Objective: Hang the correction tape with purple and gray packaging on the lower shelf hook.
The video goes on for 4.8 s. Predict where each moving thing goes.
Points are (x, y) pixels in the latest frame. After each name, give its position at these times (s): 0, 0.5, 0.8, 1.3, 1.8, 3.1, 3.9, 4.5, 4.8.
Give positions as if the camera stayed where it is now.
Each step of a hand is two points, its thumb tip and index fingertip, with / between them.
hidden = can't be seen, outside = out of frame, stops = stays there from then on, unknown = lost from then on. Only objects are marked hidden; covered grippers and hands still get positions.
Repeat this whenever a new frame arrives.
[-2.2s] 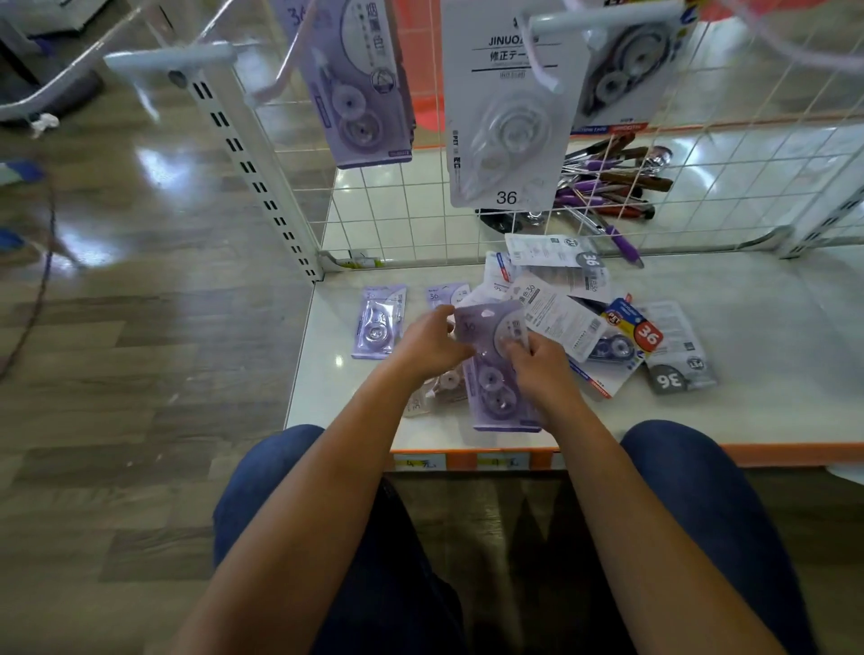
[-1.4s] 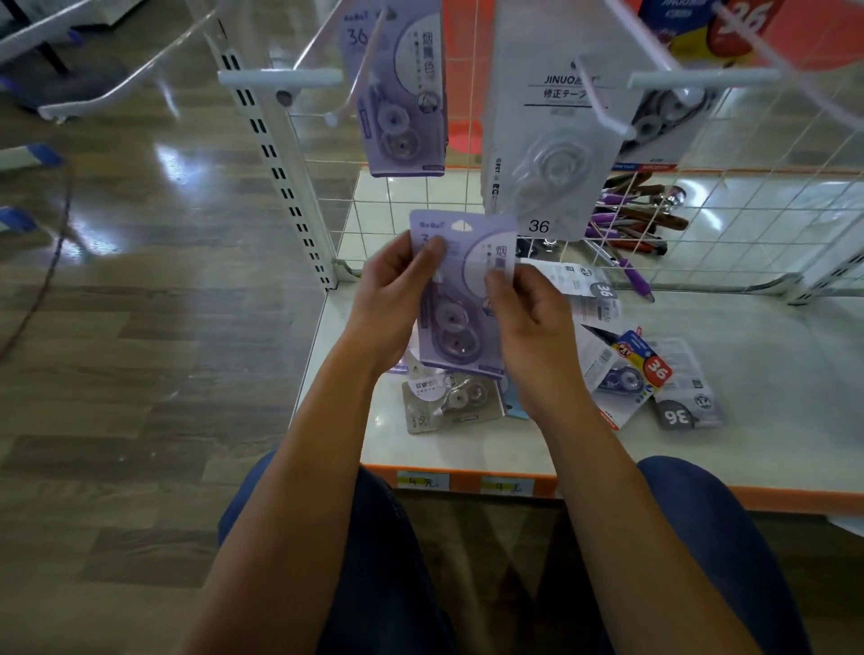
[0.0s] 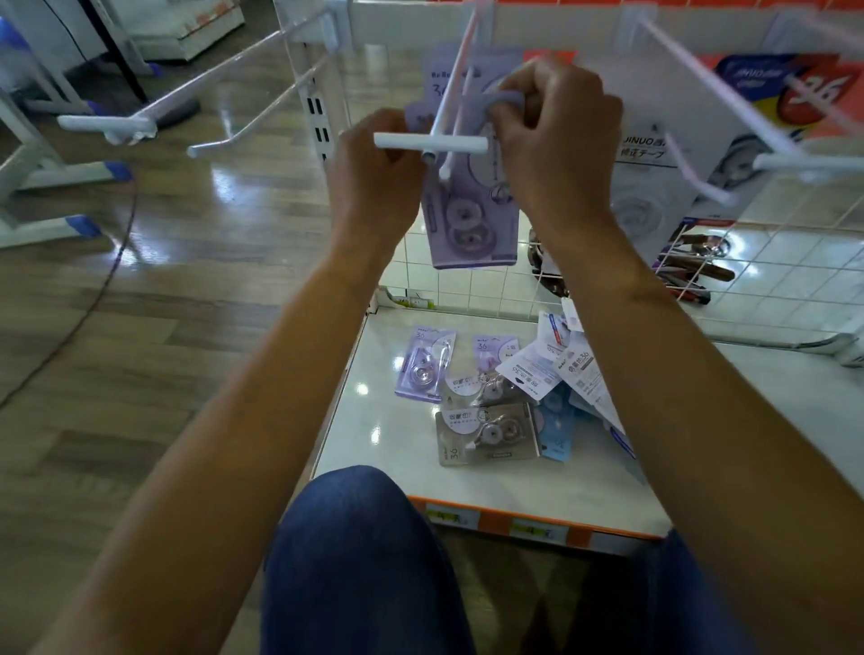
purple correction tape pack: (468, 186) (469, 151) (467, 154) (467, 154) (467, 154) (467, 154) hidden hidden hidden
gray correction tape pack: (487, 434) (487, 434) (487, 434) (496, 427) (495, 454) (783, 392) hidden hidden hidden
left hand: (411, 138)/(415, 131) (426, 141)/(425, 162) (445, 291)/(431, 281) (471, 459)/(457, 427) (475, 472)/(476, 454) (642, 383)/(648, 367) unknown
right hand: (498, 83)/(495, 85) (500, 129)/(518, 113) (491, 314)/(503, 292) (496, 460)/(484, 406) (505, 480)/(506, 428) (728, 384)/(802, 412) unknown

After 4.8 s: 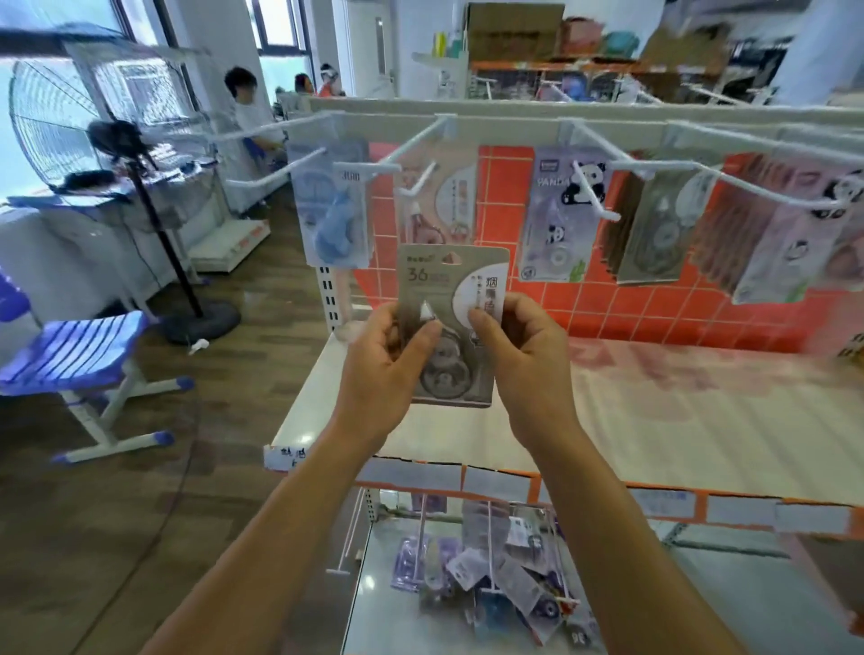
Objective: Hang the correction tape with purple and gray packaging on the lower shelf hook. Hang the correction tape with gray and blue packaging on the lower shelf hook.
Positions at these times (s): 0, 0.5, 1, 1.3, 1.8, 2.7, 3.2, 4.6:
gray correction tape pack: (451, 324) (564, 298) (790, 278) outside (855, 255) (690, 220) stops
left hand: (436, 320)/(433, 302) (536, 298)/(533, 287) (716, 293)/(714, 273) (778, 284)/(776, 266) (764, 276)/(762, 260) (656, 242)/(626, 256) (620, 410)/(594, 382) outside/(489, 626)
right hand: (471, 311)/(466, 304) (579, 299)/(573, 290) (761, 286)/(769, 272) (820, 279)/(830, 266) (815, 265)/(814, 252) (682, 246)/(685, 246) (629, 413)/(629, 393) outside/(495, 626)

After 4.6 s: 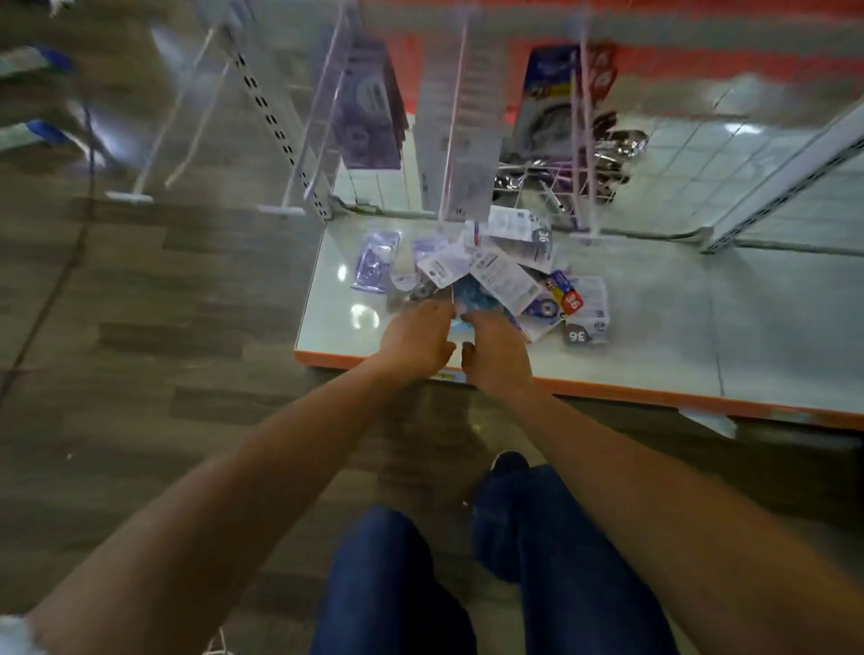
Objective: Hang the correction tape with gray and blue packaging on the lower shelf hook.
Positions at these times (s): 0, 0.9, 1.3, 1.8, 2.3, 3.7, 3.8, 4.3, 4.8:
gray correction tape pack: (412, 285) (413, 306) (418, 320) (428, 329) (414, 342) hidden hidden hidden hidden
left hand: (453, 342)/(454, 310) (420, 329)/(415, 328) (416, 337)/(421, 333) (427, 341)/(422, 342) (419, 355)/(413, 352) unknown
right hand: (467, 341)/(463, 310) (428, 320)/(426, 285) (422, 325)/(432, 295) (430, 314)/(426, 312) (420, 336)/(413, 328) unknown

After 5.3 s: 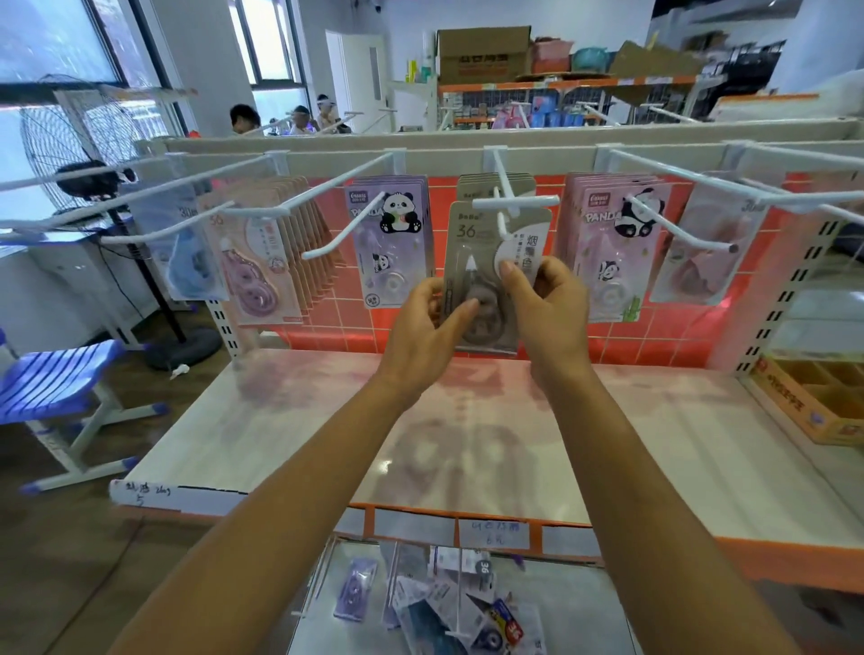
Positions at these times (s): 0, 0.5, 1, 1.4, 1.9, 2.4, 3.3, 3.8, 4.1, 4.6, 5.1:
gray correction tape pack: (493, 277) (493, 250) (498, 251) (498, 251) (498, 251) hidden hidden hidden hidden hidden hidden
blue and red pack with purple correction tape: (494, 631) (494, 631) (494, 631) (494, 631) (494, 631) (494, 631) (494, 636) (496, 620) (483, 610) (471, 621) (460, 617)
left hand: (476, 298)/(461, 283) (474, 285)/(463, 299) (450, 413)/(440, 398) (411, 527)/(419, 488) (437, 654)/(448, 620) outside outside/(479, 642) (482, 651)/(473, 619) (477, 637)/(471, 613) (467, 649)/(462, 629) (458, 640)/(452, 616)
right hand: (506, 260)/(504, 274) (509, 258)/(515, 268) (483, 403)/(489, 393) (429, 528)/(430, 498) outside/(449, 621) outside (485, 645)/(486, 647) (503, 623)/(504, 622) (492, 619)/(491, 610) (475, 639)/(479, 621) (465, 633)/(469, 616)

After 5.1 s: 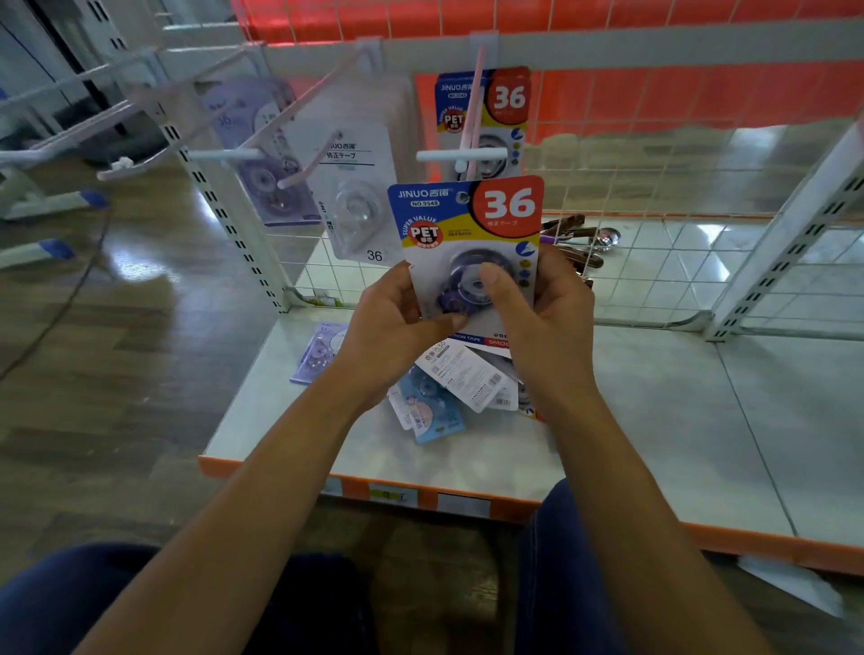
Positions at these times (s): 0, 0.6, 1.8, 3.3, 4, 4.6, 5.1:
blue and red pack with purple correction tape: (470, 263) (477, 250) (483, 159) (483, 159) (483, 159) (483, 159) hidden
blue and red pack with gray correction tape: hidden hidden (572, 398) (497, 349) (467, 253) (476, 195) (483, 167)
left hand: (465, 316)/(451, 270) (464, 306)/(449, 258) (521, 383)/(514, 347) (491, 376)/(489, 351) (464, 301)/(453, 266) (472, 229)/(458, 214) (478, 248)/(456, 248)
right hand: (480, 265)/(490, 240) (489, 252)/(502, 226) (531, 407)/(567, 384) (525, 307)/(526, 314) (510, 205)/(510, 173) (507, 164)/(511, 180) (525, 229)/(525, 234)

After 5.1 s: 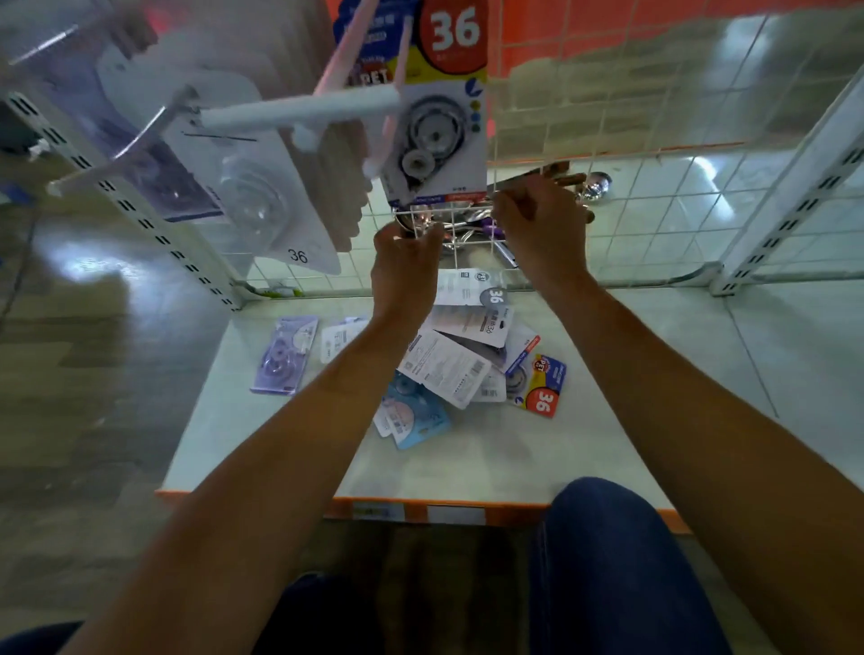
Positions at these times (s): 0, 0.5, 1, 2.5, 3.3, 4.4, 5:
blue and red pack with gray correction tape: (529, 382) (526, 380) (512, 411) (396, 269) (417, 144) stops
blue and red pack with blue correction tape: (510, 346) (510, 346) (510, 346) (510, 346) (510, 346) (505, 359) (482, 376)
left hand: (439, 224)/(414, 226) (503, 417)/(508, 382) (496, 418)/(501, 377) (421, 323)/(390, 268) (433, 188)/(397, 161) (470, 407)/(468, 360) (489, 374)/(493, 376)
right hand: (497, 195)/(497, 201) (508, 400)/(544, 352) (538, 400)/(535, 398) (411, 196)/(406, 178) (448, 95)/(458, 132) (484, 369)/(491, 383) (467, 410)/(464, 400)

